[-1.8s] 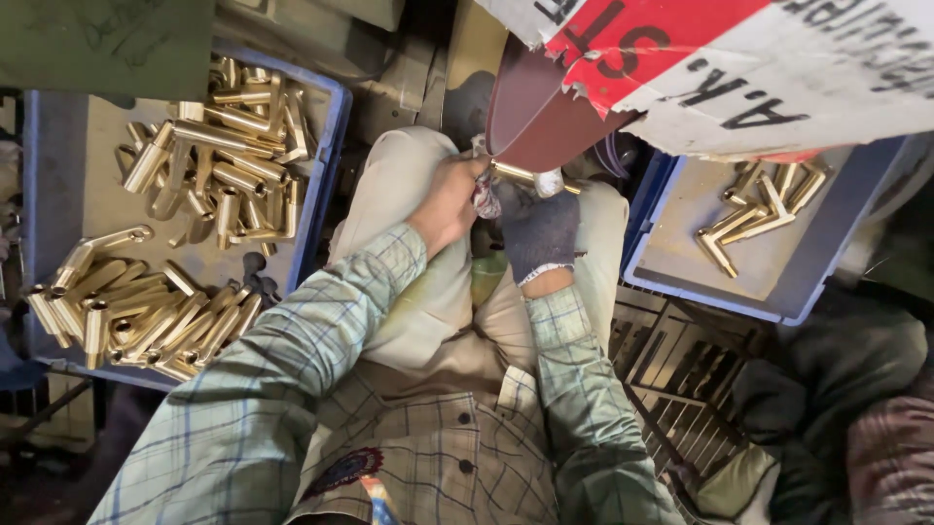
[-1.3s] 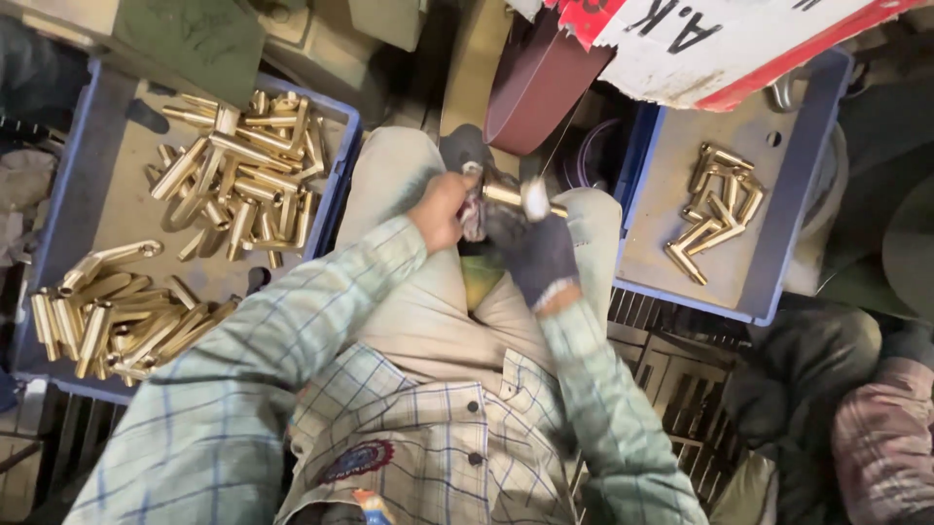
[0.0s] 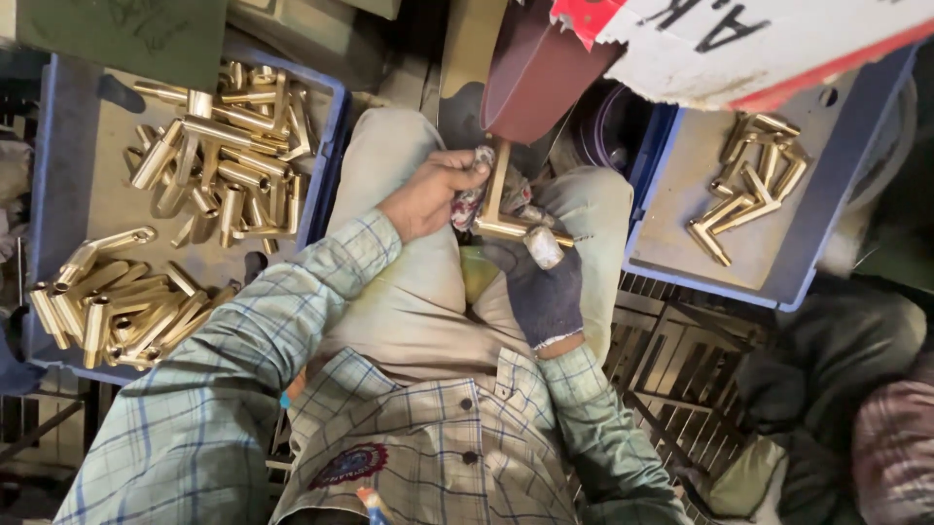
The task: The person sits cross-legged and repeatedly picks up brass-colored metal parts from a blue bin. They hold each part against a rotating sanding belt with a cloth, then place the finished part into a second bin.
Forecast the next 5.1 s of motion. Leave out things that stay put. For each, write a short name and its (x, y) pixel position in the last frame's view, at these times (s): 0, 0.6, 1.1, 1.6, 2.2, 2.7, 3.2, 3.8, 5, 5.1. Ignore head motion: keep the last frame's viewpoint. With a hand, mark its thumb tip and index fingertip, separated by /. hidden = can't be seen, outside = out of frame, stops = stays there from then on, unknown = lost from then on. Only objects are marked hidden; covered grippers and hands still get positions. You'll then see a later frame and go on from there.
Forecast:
brass lever handle: (499, 216) (510, 159) (501, 155) (489, 237) (312, 170) (225, 138) stops
brass lever handle: (703, 232) (703, 232) (703, 232) (703, 232) (703, 232) (703, 232) (700, 236) (653, 237) (505, 225) (509, 230)
crumpled cloth rag: (471, 197) (477, 179) (479, 180) (464, 214) (309, 218) (380, 151) (388, 141) (393, 147) (448, 239) (450, 241)
left hand: (484, 169)/(500, 170) (480, 134)/(498, 140) (477, 138)/(492, 142) (470, 186)/(492, 181) (273, 192)/(290, 184) (357, 130)/(367, 124) (362, 115)/(390, 107) (372, 121)/(397, 113) (458, 209)/(462, 209) (462, 213)/(466, 216)
right hand: (547, 235)/(524, 213) (552, 151)/(530, 146) (502, 163)/(511, 142) (524, 265)/(518, 236) (440, 256)/(426, 223) (530, 235)/(513, 210) (693, 235)/(720, 230) (662, 244)/(694, 218) (528, 281)/(547, 236) (518, 266)/(538, 225)

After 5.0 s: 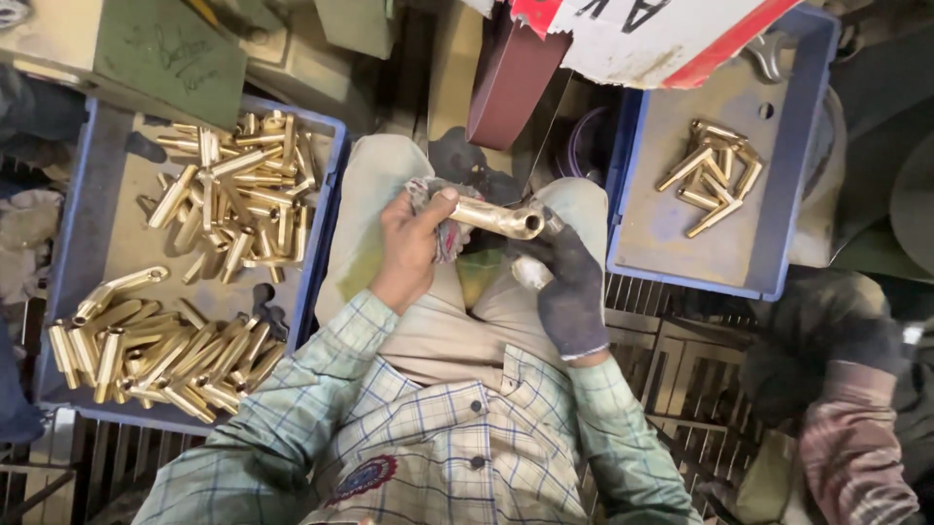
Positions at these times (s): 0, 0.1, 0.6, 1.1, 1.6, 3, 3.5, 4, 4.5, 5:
brass lever handle: (496, 219) (501, 222) (520, 197) (503, 151) (483, 143) (524, 192) (531, 172) (519, 162) (525, 160) (530, 158)
crumpled cloth rag: (442, 226) (444, 228) (449, 200) (443, 166) (438, 156) (447, 191) (469, 184) stops
left hand: (449, 196)/(453, 197) (453, 199)/(458, 203) (456, 213)/(460, 176) (448, 159)/(444, 142) (437, 135)/(442, 143) (446, 203)/(459, 155) (476, 171)/(485, 162) (469, 151)/(478, 154) (470, 159)/(479, 156) (468, 163)/(478, 159)
right hand: (521, 258)/(535, 213) (511, 245)/(525, 204) (521, 210)/(526, 192) (509, 161)/(507, 149) (505, 152)/(502, 137) (519, 207)/(536, 172) (530, 186)/(538, 164) (515, 199)/(521, 181) (524, 186)/(530, 159) (527, 173)/(532, 158)

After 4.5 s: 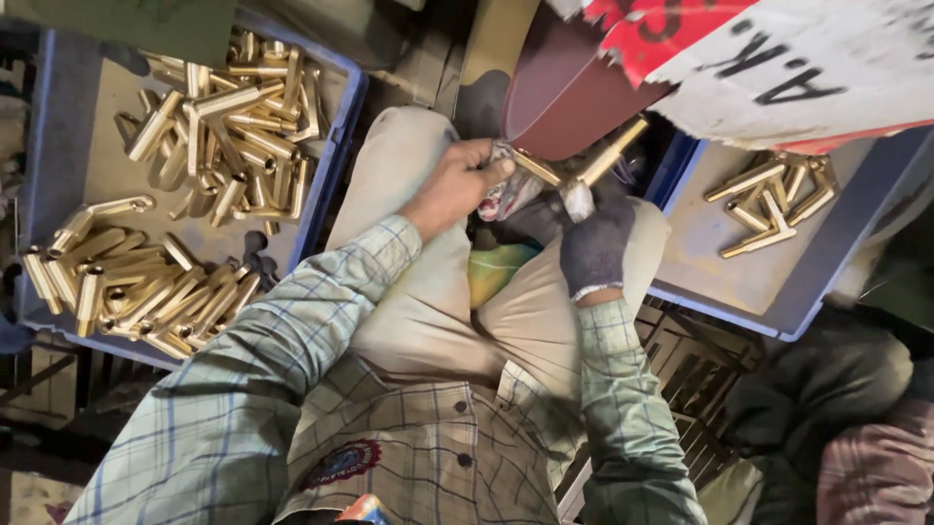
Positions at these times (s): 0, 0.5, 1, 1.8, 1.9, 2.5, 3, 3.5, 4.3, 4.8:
brass lever handle: (572, 178) (578, 178) (569, 162) (527, 166) (511, 160) (573, 218) (576, 303) (518, 252) (512, 222) (527, 192)
crumpled cloth rag: (506, 187) (506, 186) (501, 173) (483, 182) (479, 179) (492, 202) (491, 266) (506, 216) (492, 202) (492, 197)
left hand: (511, 166)/(522, 162) (509, 170)/(520, 166) (504, 152)/(516, 152) (486, 150)/(495, 156) (484, 148)/(491, 152) (486, 219)/(505, 179) (484, 302)/(505, 243) (519, 208)/(533, 207) (509, 166)/(523, 175) (506, 154)/(522, 159)
right hand: (564, 205)/(577, 178) (571, 193)/(580, 176) (556, 180)/(565, 162) (550, 193)/(551, 173) (542, 195)/(544, 183) (582, 235)/(596, 206) (582, 315)/(627, 271) (514, 277)/(519, 251) (530, 236)/(528, 215) (531, 204)/(535, 184)

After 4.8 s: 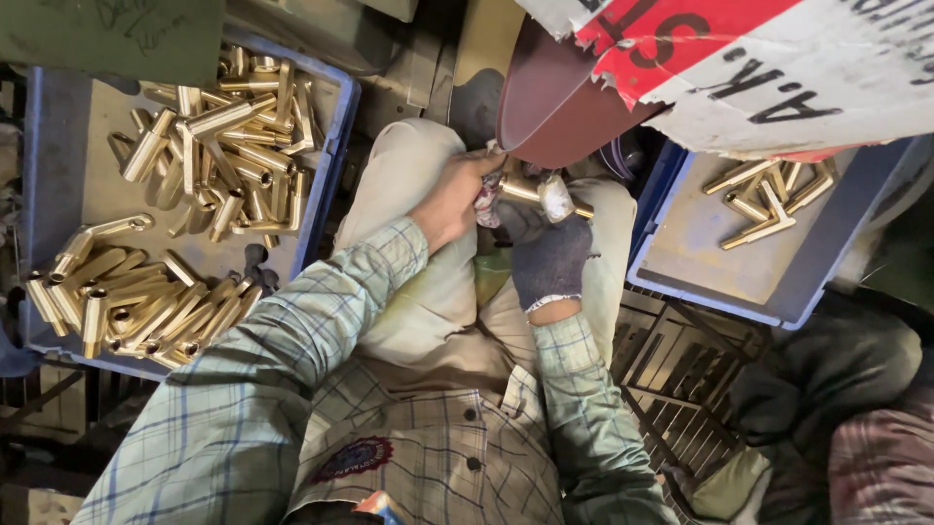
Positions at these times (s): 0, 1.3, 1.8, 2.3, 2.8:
brass lever handle: (522, 190) (514, 290) (516, 288) (518, 226) (528, 176)
crumpled cloth rag: (487, 195) (484, 250) (488, 249) (486, 214) (496, 191)
left hand: (500, 151)/(516, 156) (495, 240)/(513, 238) (504, 235)/(522, 232) (502, 183)/(519, 188) (501, 151)/(515, 155)
right hand: (526, 202)/(530, 181) (566, 306)/(546, 279) (558, 309)/(540, 276) (560, 250)/(542, 225) (510, 203)/(527, 176)

